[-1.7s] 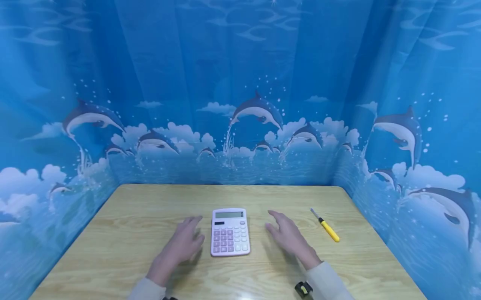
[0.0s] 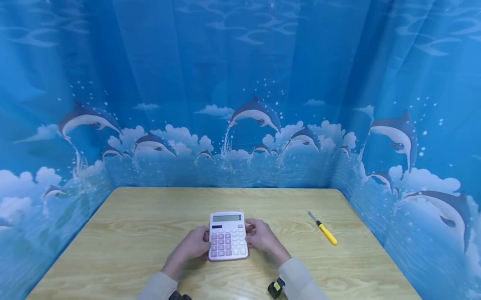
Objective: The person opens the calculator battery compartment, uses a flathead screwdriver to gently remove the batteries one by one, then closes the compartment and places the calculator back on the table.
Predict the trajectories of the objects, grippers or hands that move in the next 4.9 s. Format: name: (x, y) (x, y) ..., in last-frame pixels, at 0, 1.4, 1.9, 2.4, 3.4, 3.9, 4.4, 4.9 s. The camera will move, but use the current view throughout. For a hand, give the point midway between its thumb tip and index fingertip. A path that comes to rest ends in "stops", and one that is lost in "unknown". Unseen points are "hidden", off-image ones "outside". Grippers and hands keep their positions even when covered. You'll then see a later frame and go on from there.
pink and white calculator: (228, 236) (229, 232) (230, 229) (229, 226) (228, 224) (234, 222) (238, 221) (240, 227)
left hand: (208, 244) (216, 230) (219, 226) (218, 221) (218, 220) (226, 221) (235, 227) (244, 238)
right hand: (245, 232) (244, 233) (242, 233) (238, 231) (238, 228) (246, 211) stops

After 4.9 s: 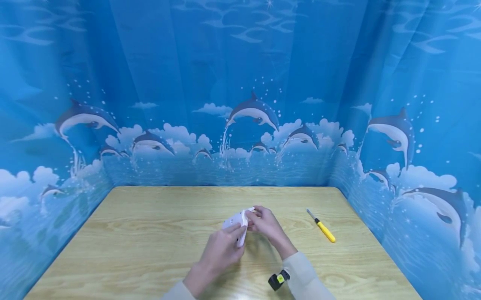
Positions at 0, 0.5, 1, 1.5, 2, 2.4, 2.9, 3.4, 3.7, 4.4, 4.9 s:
pink and white calculator: (238, 225) (238, 230) (242, 230) (242, 237) (242, 236) (240, 235) (237, 235) (237, 237) (237, 238) stops
left hand: (243, 237) (247, 242) (253, 245) (228, 226) (224, 227) stops
right hand: (248, 210) (248, 215) (252, 217) (254, 222) (254, 222) (253, 220) (249, 221) (247, 223) (246, 225) stops

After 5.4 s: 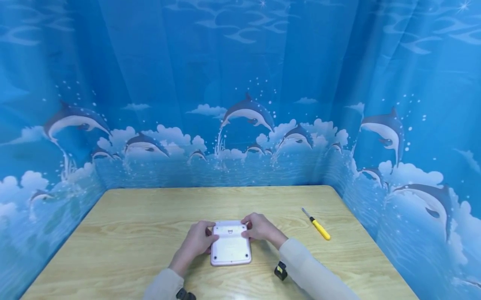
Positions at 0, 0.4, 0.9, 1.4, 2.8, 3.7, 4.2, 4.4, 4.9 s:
right hand: (241, 230) (240, 230) (239, 230) (237, 229) (227, 231) (225, 230) stops

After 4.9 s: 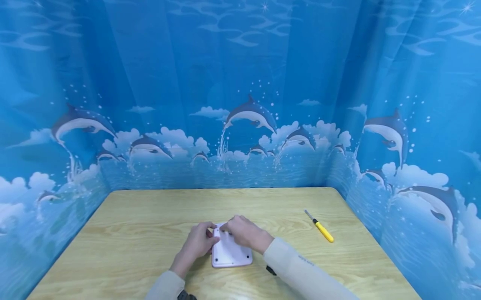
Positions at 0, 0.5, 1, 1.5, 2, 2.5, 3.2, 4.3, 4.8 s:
small white battery cover: (226, 234) (227, 235) (227, 235) (228, 236) (231, 238) (233, 271) (230, 291) (228, 288) (231, 272)
right hand: (226, 233) (226, 232) (227, 233) (227, 232) (234, 230) (233, 233) (227, 262) (227, 290) (231, 274)

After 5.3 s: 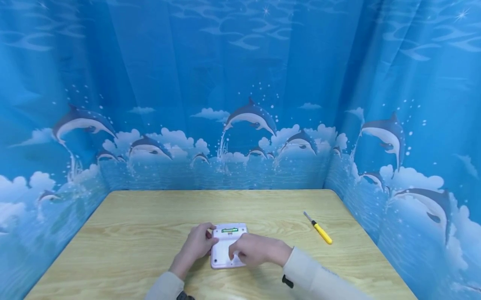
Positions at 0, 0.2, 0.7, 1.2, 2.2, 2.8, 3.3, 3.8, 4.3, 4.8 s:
small white battery cover: (237, 259) (242, 252) (254, 236) (266, 222) (274, 214) (275, 214) (279, 211) stops
right hand: (234, 259) (237, 252) (251, 238) (263, 227) (271, 217) (272, 217) (277, 216) stops

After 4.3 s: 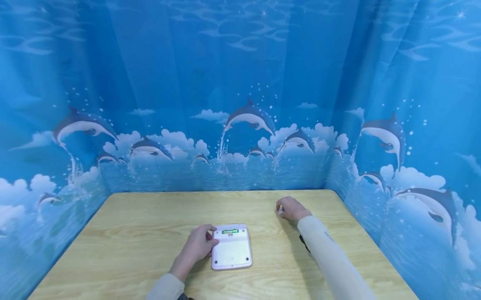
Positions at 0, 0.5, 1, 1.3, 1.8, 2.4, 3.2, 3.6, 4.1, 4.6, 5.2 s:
yellow-handled flathead screwdriver: hidden hidden hidden hidden hidden (320, 231) (316, 232) (298, 225) (271, 224) (256, 219) (255, 222)
right hand: (278, 214) (280, 215) (281, 213) (281, 213) (288, 213) (313, 224) (316, 233) (300, 229) (268, 226) (253, 222) (253, 226)

